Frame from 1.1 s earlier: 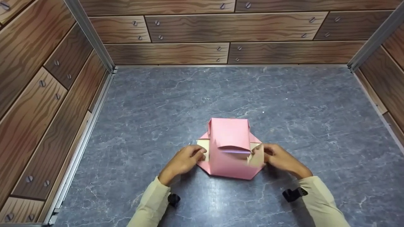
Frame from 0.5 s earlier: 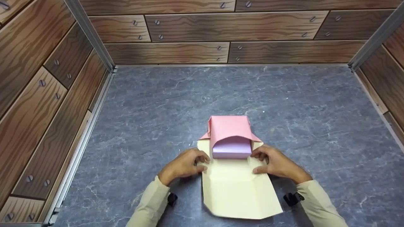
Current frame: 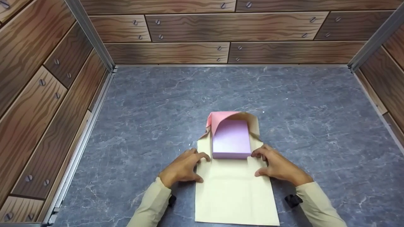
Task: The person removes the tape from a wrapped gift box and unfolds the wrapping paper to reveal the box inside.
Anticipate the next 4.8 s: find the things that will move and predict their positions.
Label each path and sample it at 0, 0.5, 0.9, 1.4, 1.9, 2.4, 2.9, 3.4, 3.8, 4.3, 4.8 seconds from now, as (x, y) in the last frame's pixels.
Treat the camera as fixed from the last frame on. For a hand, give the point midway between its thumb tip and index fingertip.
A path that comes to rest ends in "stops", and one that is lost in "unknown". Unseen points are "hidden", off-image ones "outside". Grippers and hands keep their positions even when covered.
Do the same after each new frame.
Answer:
left hand: (212, 173) (212, 169) (224, 149) (226, 135) (222, 124) (218, 120) (215, 125) (215, 132) (215, 133) (214, 144) (213, 154)
right hand: (257, 166) (256, 159) (255, 151) (254, 135) (256, 128) (256, 133) (254, 132) (254, 133) (255, 132) (255, 140) (257, 146)

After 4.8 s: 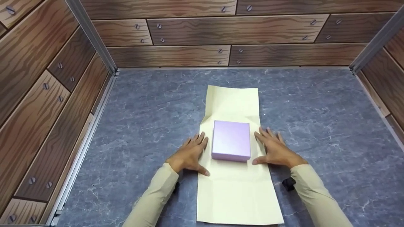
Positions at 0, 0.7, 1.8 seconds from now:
left hand: (214, 156) (216, 150) (215, 141)
right hand: (258, 149) (258, 143) (256, 138)

